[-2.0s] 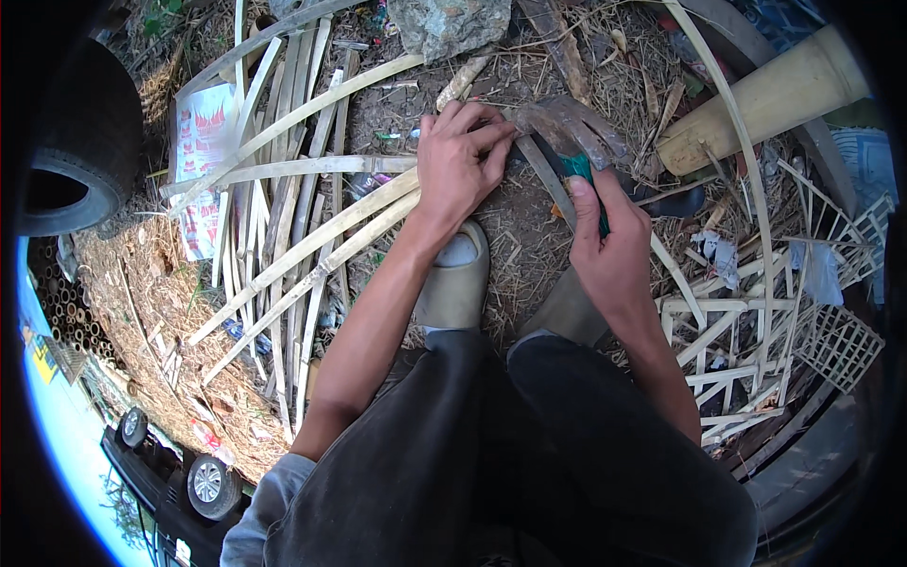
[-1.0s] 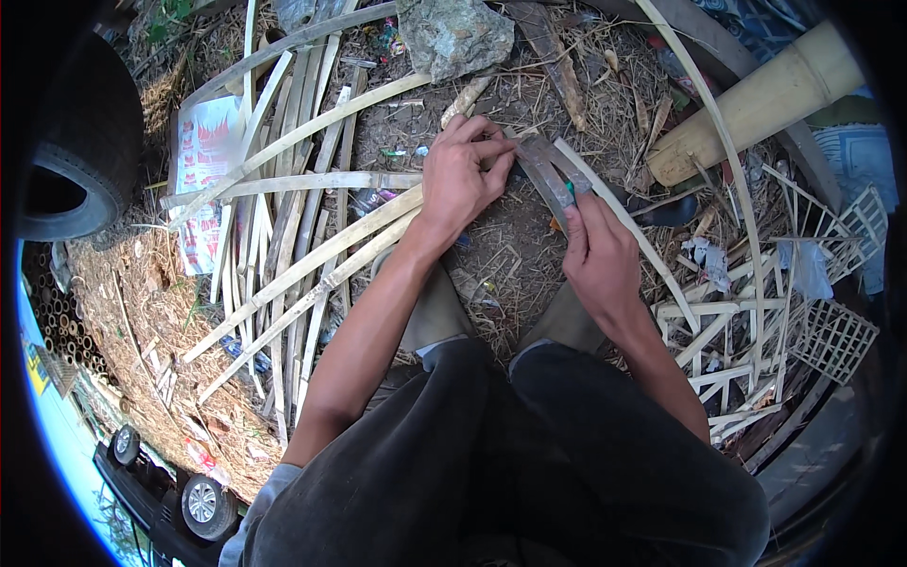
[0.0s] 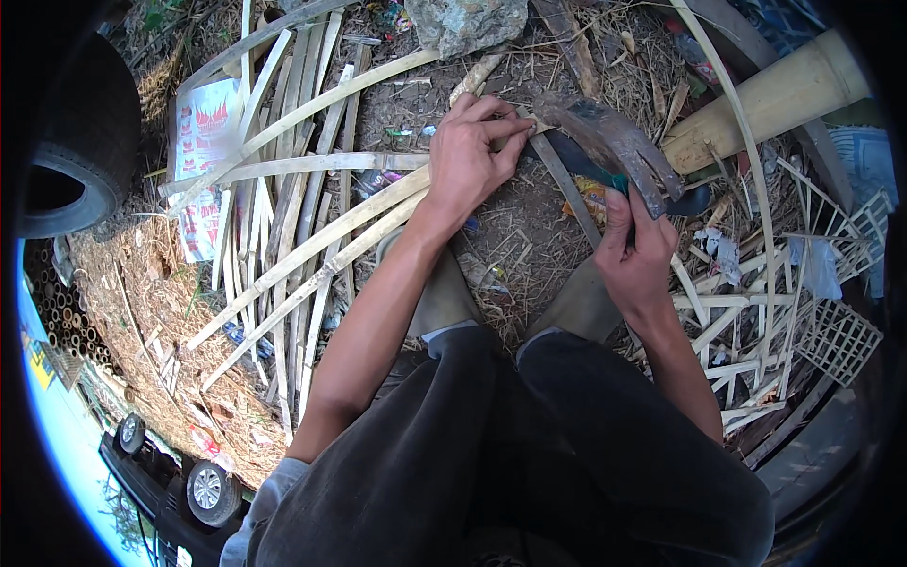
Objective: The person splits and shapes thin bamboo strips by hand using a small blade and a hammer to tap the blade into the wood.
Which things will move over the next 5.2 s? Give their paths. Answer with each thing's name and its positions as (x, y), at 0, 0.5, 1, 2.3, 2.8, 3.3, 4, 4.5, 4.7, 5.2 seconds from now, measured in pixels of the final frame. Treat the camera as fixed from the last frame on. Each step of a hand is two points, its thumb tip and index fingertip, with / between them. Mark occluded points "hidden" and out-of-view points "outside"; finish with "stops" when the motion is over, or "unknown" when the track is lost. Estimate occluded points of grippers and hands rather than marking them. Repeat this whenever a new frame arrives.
claw hammer with green and black handle: (618, 179) (623, 181) (603, 177) (607, 148) (567, 91) (576, 88) (599, 172) (621, 166) (625, 158) (602, 166)
right hand: (602, 195)/(607, 170) (604, 201)/(607, 176) (599, 192)/(601, 168) (578, 158)/(593, 160) (524, 120)/(556, 120) (527, 117)/(563, 119) (583, 179)/(593, 164) (593, 168)/(601, 159) (593, 169)/(604, 159) (588, 176)/(597, 157)

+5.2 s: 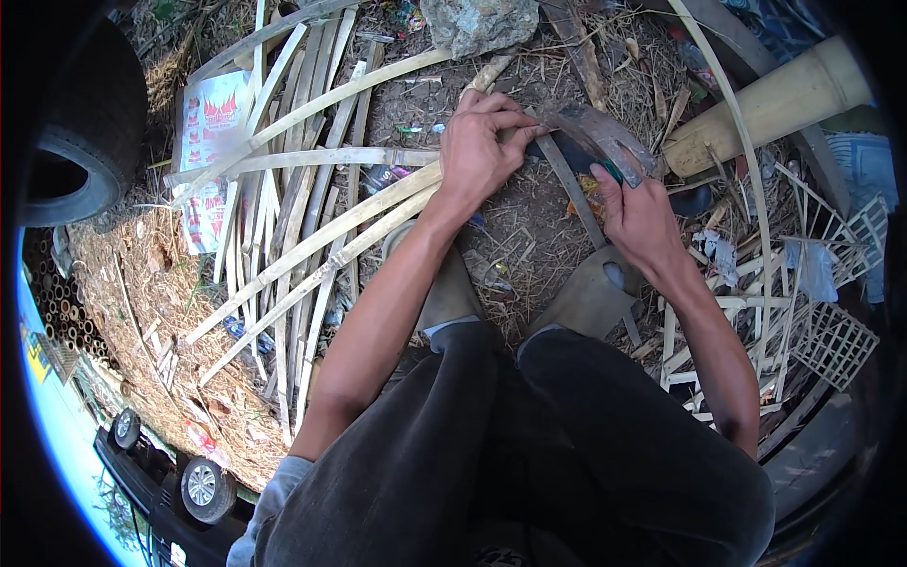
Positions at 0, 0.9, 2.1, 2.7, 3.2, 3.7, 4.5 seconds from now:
claw hammer with green and black handle: (611, 164) (642, 169) (657, 142) (628, 151) (605, 155) (618, 164) (627, 170)
right hand: (597, 173)/(607, 155) (606, 166)/(611, 160) (648, 148)/(635, 167) (625, 162)/(626, 171) (598, 162)/(602, 150) (599, 167)/(604, 158) (596, 167)/(604, 140)

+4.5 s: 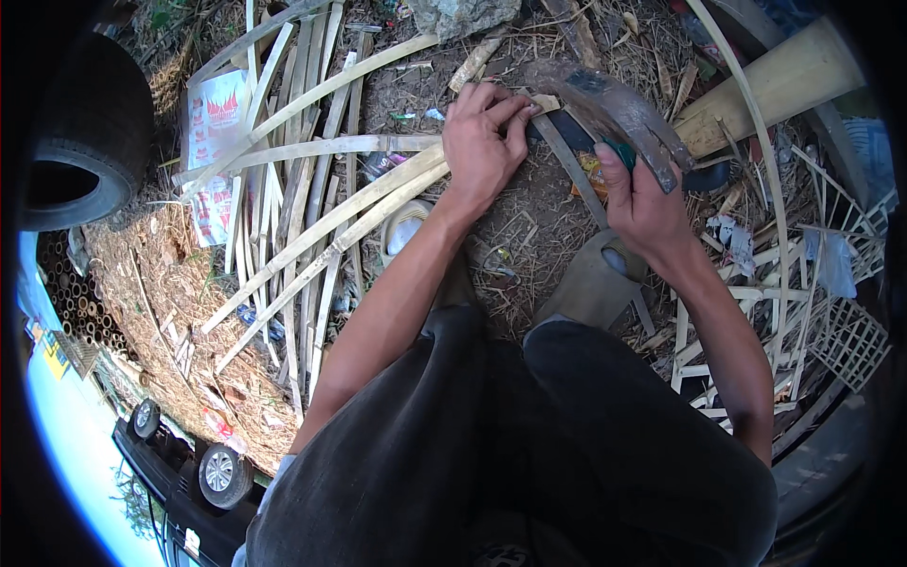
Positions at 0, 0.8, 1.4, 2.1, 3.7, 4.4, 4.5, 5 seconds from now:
claw hammer with green and black handle: (624, 150) (630, 164) (605, 152) (617, 162) (619, 163) (598, 152) (608, 145) (596, 131)
left hand: (526, 112)/(523, 102) (524, 117)/(520, 105) (527, 115)/(524, 103) (524, 114)/(521, 101) (519, 128)/(503, 108) (520, 124)/(509, 102) stops
right hand: (589, 148)/(599, 121) (592, 164)/(602, 140) (595, 154)/(601, 135) (595, 177)/(601, 148) (606, 163)/(611, 163) (590, 157)/(599, 142) (592, 155)/(599, 140) (586, 136)/(597, 123)

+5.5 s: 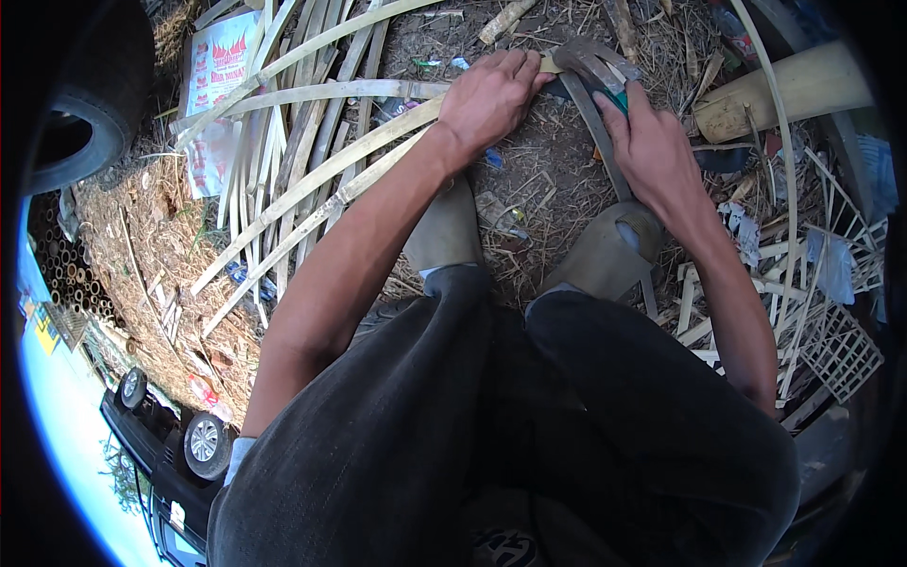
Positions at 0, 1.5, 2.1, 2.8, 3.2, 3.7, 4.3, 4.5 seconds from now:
claw hammer with green and black handle: (614, 98) (624, 109) (616, 132) (617, 116) (653, 113) (658, 129) (636, 117) (671, 99)
right hand: (603, 96)/(620, 84) (616, 104)/(625, 94) (605, 149)/(622, 128) (604, 135)/(617, 115) (628, 109)/(628, 117) (617, 115)/(621, 98) (615, 109)/(625, 112) (627, 89)/(629, 95)

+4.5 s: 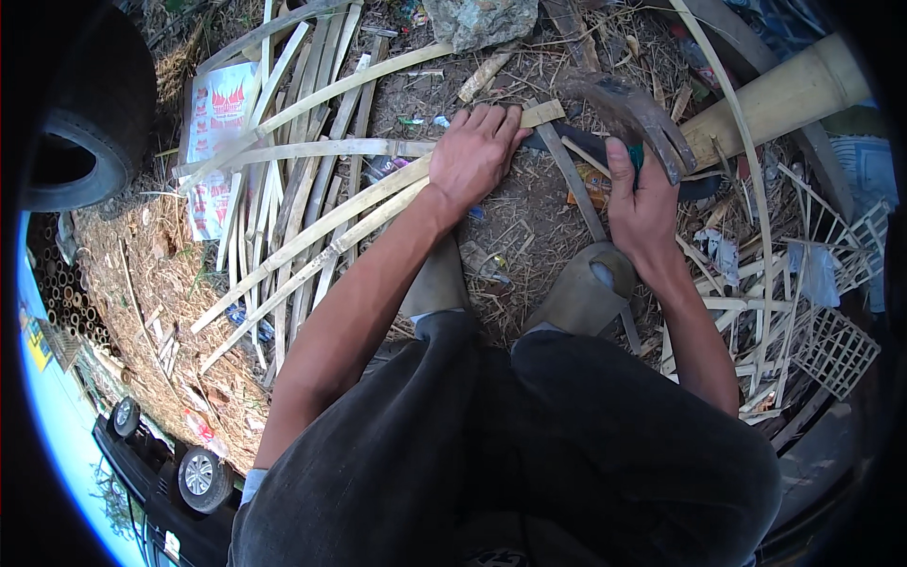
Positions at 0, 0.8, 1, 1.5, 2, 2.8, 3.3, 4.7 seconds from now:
claw hammer with green and black handle: (636, 150) (647, 212) stops
weathered grey bamboo strip: (591, 217) (591, 217) (591, 217) (591, 217) (555, 188) (563, 178) (570, 204) (570, 204)
left hand: (524, 135)/(517, 110) (529, 135)/(512, 117) (532, 133)/(515, 116) (498, 130)/(482, 119) (512, 123)/(492, 123) (527, 118)/(511, 121) (513, 122)/(508, 106) (227, 185)/(224, 181)
right hand: (598, 141)/(602, 144) (635, 213)/(646, 219) (642, 212)/(657, 211) (554, 168)/(573, 163) (541, 174)/(554, 163) (550, 170)/(565, 160) (532, 118)/(548, 110) (536, 120)/(548, 114)

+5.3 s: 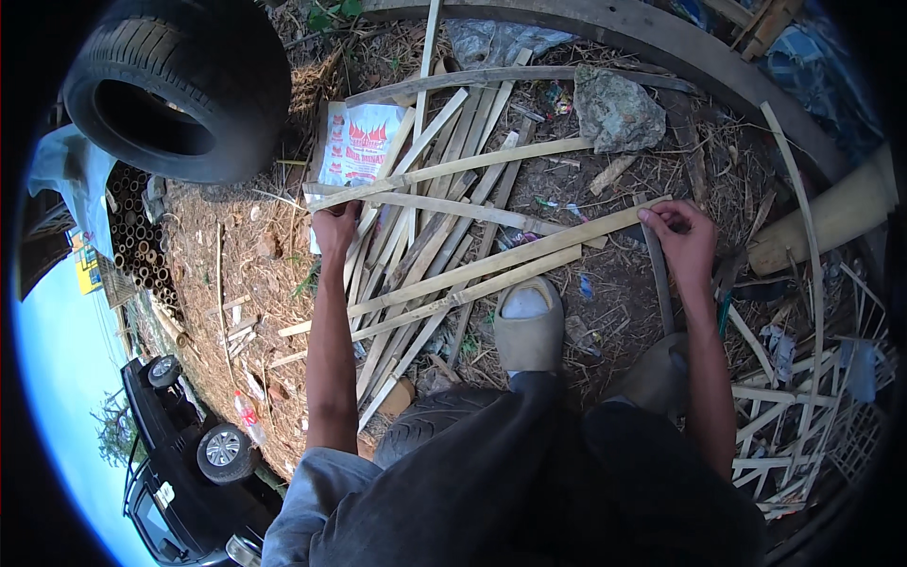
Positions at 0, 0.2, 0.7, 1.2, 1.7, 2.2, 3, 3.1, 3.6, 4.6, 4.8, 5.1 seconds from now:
claw hammer with green and black handle: (724, 305) (724, 305) (724, 305) (723, 308) (718, 302) (765, 316) (678, 260) (699, 268) (687, 257) (698, 238) (690, 235) (716, 247)
left hand: (353, 199)/(349, 204) (341, 205)/(339, 210) (377, 252)/(371, 249) (638, 210)/(633, 202) (632, 207)/(632, 197) (629, 209)/(632, 201) (630, 215)/(638, 199) stops
right hand: (643, 215)/(652, 210) (633, 214)/(643, 207) (658, 247)/(673, 234) (696, 323)/(732, 318) (706, 310)/(721, 311) (745, 336)/(742, 340) (686, 282)/(682, 270) (697, 284)/(690, 272) (695, 272)/(688, 274) (708, 252)/(719, 265) (699, 248)/(707, 261) (713, 259)/(708, 262)

